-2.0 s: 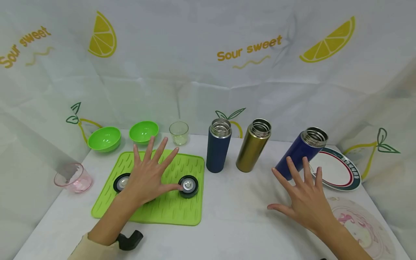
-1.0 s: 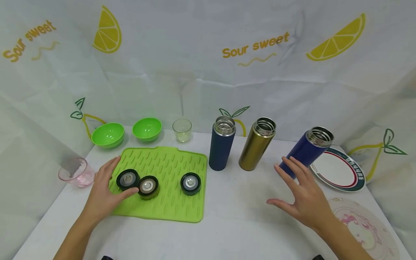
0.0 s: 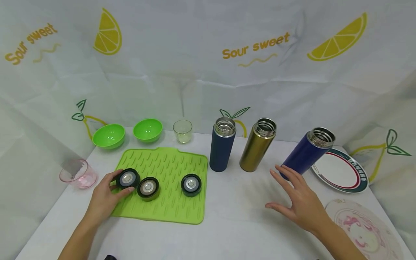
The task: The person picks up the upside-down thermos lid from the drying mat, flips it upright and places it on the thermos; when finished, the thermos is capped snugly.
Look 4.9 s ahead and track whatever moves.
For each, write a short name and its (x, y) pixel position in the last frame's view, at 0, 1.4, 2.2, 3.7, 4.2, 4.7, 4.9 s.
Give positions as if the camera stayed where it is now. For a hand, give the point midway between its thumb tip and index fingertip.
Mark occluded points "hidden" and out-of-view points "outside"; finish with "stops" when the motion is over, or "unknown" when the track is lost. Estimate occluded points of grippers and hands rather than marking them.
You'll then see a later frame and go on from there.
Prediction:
navy thermos lid: (128, 179) (217, 170) (232, 161) stops
left hand: (131, 180) (223, 170) (238, 162) (235, 160) (235, 158) (234, 161) (235, 165)
right hand: (273, 189) (249, 172) (245, 165) (248, 156) (247, 161) (247, 163) (247, 165)

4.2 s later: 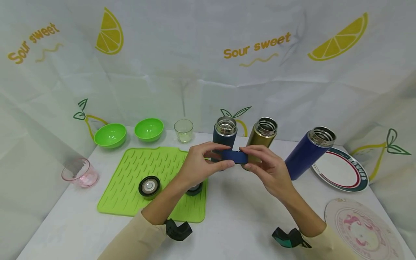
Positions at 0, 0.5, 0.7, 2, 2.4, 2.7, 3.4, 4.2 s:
navy thermos lid: (235, 157) (234, 157) (234, 157) (206, 160) (202, 145) (203, 126) (208, 128) (208, 129)
matte navy thermos: (224, 140) (224, 140) (224, 140) (223, 144) (222, 147) (221, 148) (218, 150) (219, 151)
left hand: (236, 157) (235, 160) (237, 163) (212, 168) (208, 151) (209, 132) stops
right hand: (248, 159) (248, 162) (248, 164) (229, 143) (228, 145) (227, 146) (222, 145) (222, 147)

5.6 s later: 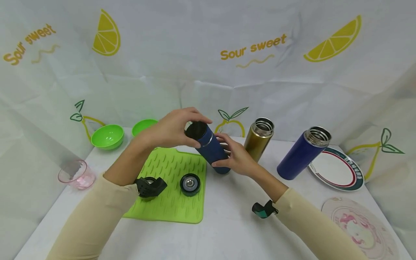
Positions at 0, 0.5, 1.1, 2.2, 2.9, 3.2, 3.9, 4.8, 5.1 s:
navy thermos lid: (199, 133) (197, 132) (193, 133) (195, 137) (203, 129) (217, 122) (221, 123) stops
gold thermos lid: (148, 185) (148, 185) (148, 185) (148, 185) (148, 185) (148, 185) (146, 188) (184, 163) (220, 159)
matte navy thermos: (214, 152) (212, 152) (210, 151) (210, 152) (211, 148) (215, 145) (219, 142) stops
left hand: (211, 133) (206, 132) (204, 130) (205, 140) (196, 132) (171, 147) (156, 185) (190, 164) (224, 160)
right hand: (217, 149) (215, 149) (212, 150) (214, 150) (218, 146) (221, 142) (230, 148) (248, 161) (251, 157)

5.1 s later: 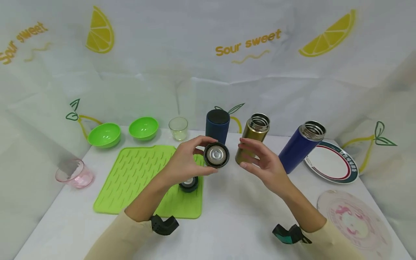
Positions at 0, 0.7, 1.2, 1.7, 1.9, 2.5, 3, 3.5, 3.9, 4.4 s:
gold thermos lid: (216, 155) (234, 156) (232, 156) (228, 154) (229, 154) (229, 154) (226, 157) (216, 159) (214, 159) (214, 156)
left hand: (221, 157) (238, 158) (231, 152) (229, 155) (231, 155) (231, 158) (232, 164) (222, 165) (220, 165) (220, 162)
right hand: (248, 152) (246, 159) (243, 160) (241, 155) (241, 155) (243, 158) (240, 161) (269, 133) (259, 138) (258, 142)

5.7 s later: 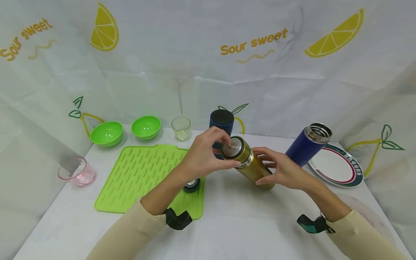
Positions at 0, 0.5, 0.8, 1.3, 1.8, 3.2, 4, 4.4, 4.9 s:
gold thermos lid: (236, 150) (237, 154) (236, 157) (236, 157) (234, 153) (235, 158) stops

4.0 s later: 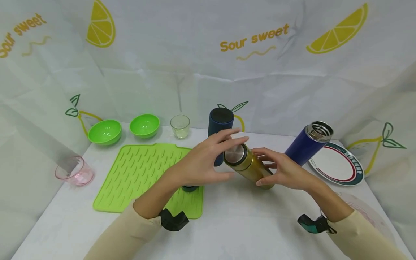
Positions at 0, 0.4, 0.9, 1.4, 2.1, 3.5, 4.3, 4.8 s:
gold thermos lid: (237, 156) (237, 156) (236, 158) (234, 160) (232, 160) (267, 124) stops
dark blue thermos lid: (190, 188) (190, 188) (190, 188) (190, 188) (190, 188) (190, 188) (190, 180) (190, 179)
gold thermos: (255, 170) (255, 170) (254, 171) (254, 172) (254, 172) (256, 146) stops
left hand: (247, 157) (245, 159) (246, 161) (246, 166) (245, 172) (196, 175) (194, 181) (195, 180)
right hand: (257, 168) (256, 169) (257, 170) (256, 171) (255, 172) (263, 142) (263, 140) (266, 145)

